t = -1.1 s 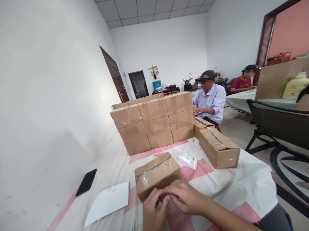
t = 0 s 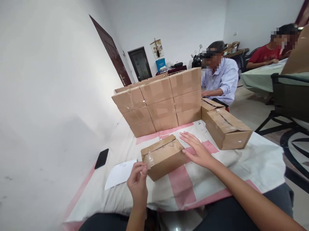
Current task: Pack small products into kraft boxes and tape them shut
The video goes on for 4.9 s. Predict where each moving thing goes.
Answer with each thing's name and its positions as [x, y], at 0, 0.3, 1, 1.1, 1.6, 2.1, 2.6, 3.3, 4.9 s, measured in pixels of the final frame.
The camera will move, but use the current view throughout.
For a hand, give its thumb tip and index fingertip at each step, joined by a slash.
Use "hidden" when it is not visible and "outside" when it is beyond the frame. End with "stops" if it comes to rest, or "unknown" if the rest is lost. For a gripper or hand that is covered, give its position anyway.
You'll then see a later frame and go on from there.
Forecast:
small taped kraft box: [163, 157] [163, 157] [163, 157] [163, 157] [163, 157] [163, 157] [160, 157] [161, 157] [157, 154]
strip of clear tape: [150, 161] [149, 160] [147, 163] [148, 164] [149, 165] [147, 162] [153, 154] [155, 151] hidden
left hand: [145, 168]/[146, 169] [145, 161]/[144, 161] [142, 161]/[142, 161] [144, 163]/[144, 163] [145, 166]/[147, 168] [127, 164]/[129, 165] [148, 156]/[148, 157] [150, 156]/[148, 154] [137, 156]/[141, 151]
right hand: [184, 150]/[179, 138] [179, 157]/[173, 143] [164, 165]/[162, 164] [152, 172]/[153, 175] [149, 173]/[152, 184] [161, 163]/[169, 173] [164, 152]/[161, 146] [164, 152]/[161, 147] [172, 147]/[171, 149]

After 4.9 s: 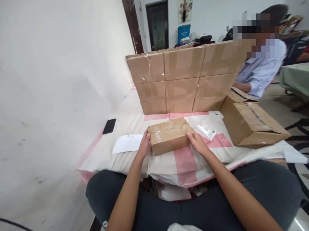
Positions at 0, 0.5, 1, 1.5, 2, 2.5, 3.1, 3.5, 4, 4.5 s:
white label sheet: [127, 143] [128, 143] [132, 139] [129, 130] [152, 135] [157, 137] [152, 138] [151, 141] [154, 143] [197, 110]
left hand: [148, 133]/[152, 128] [137, 139]/[130, 133] [131, 137]/[127, 132] [131, 134]/[133, 131] [161, 150]/[161, 149] [165, 152]/[163, 147] [161, 151]/[161, 154] [160, 157]/[162, 161] [162, 158]/[164, 163] [158, 153]/[159, 160]
right hand: [186, 132]/[183, 133] [184, 134]/[180, 130] [185, 134]/[182, 128] [171, 147]/[169, 145] [165, 148]/[165, 155] [168, 151]/[169, 157] [168, 149]/[171, 157] [166, 153]/[170, 162] [169, 151]/[174, 160] [204, 122]/[205, 125]

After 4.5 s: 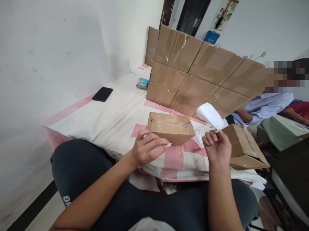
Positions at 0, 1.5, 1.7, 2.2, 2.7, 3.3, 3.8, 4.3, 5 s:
small taped kraft box: [171, 128] [156, 133] [154, 133] [154, 133] [154, 133] [154, 132] [154, 132] stops
white label sheet: [211, 116] [194, 122] stops
small white sticker: [169, 145] [181, 150] [172, 155] [168, 154] hidden hidden hidden hidden hidden
left hand: [163, 143]/[163, 151] [141, 115]/[142, 109] [140, 114]/[143, 111] [139, 114]/[144, 112] [140, 114]/[145, 112] [139, 114]/[145, 112] [140, 115]/[145, 112] [144, 116]/[148, 115] [143, 116]/[148, 114]
right hand: [217, 130]/[215, 134] [183, 152]/[182, 154] [175, 158]/[175, 160] [171, 158]/[170, 159] [171, 156]/[171, 157] [171, 154]/[172, 156] [171, 155]/[172, 157] [174, 161]/[172, 162] [172, 157]/[174, 159]

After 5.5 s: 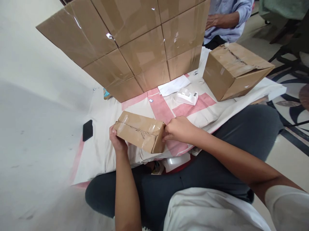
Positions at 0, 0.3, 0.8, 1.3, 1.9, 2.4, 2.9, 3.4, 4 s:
small taped kraft box: [140, 132] [141, 130] [140, 129] [159, 128] [274, 98] [306, 96] [259, 94] [231, 86] [231, 75]
larger taped kraft box: [236, 71] [236, 71] [236, 71] [236, 71] [236, 71] [236, 71] [236, 71] [213, 51] [210, 47]
left hand: [115, 130]/[118, 126] [114, 130]/[118, 124] [112, 129]/[118, 122] [126, 126]/[134, 119] [149, 127]/[151, 123] [152, 128]/[155, 125] [153, 129]/[156, 126] stops
right hand: [163, 140]/[170, 134] [164, 136]/[171, 130] [163, 128]/[158, 103] [174, 154]/[179, 122] outside outside [272, 119]/outside [225, 107]/[267, 87] [218, 90]/[249, 71]

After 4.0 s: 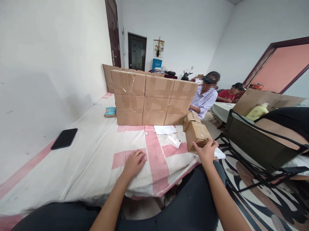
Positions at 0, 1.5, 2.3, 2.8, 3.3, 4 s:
small taped kraft box: [198, 137] [198, 130] [197, 133] stops
blue snack packet: [111, 112] [111, 112] [111, 112] [111, 112] [106, 112] [101, 113]
left hand: [144, 158]/[146, 157] [143, 160]/[145, 157] [130, 146]/[133, 146] [115, 119]/[113, 112] unknown
right hand: [193, 142]/[207, 138] [195, 136]/[208, 131] [133, 145]/[129, 140] unknown

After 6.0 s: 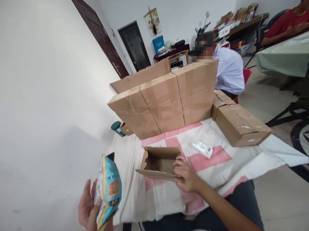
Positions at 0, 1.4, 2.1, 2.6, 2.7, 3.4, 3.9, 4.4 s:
blue snack packet: [109, 191] [167, 157] [162, 158] [162, 158] [162, 158] hidden hidden hidden
small kraft box with loose flaps: [160, 163] [160, 165] [159, 168] [155, 163] [156, 161] [157, 163] [161, 173] [161, 173]
left hand: [110, 202]/[87, 189] [153, 162]/[168, 158] [154, 171]/[150, 171] [128, 167]/[138, 164] [128, 170]/[134, 159] [151, 173]/[151, 161] [214, 158]/[203, 144] [211, 156]/[199, 141]
right hand: [177, 179]/[181, 180] [172, 185]/[176, 182] [180, 181]/[180, 177] [173, 174]/[169, 162] [174, 168]/[174, 154] [211, 146]/[208, 148] [204, 144]/[207, 150] [205, 147]/[211, 150]

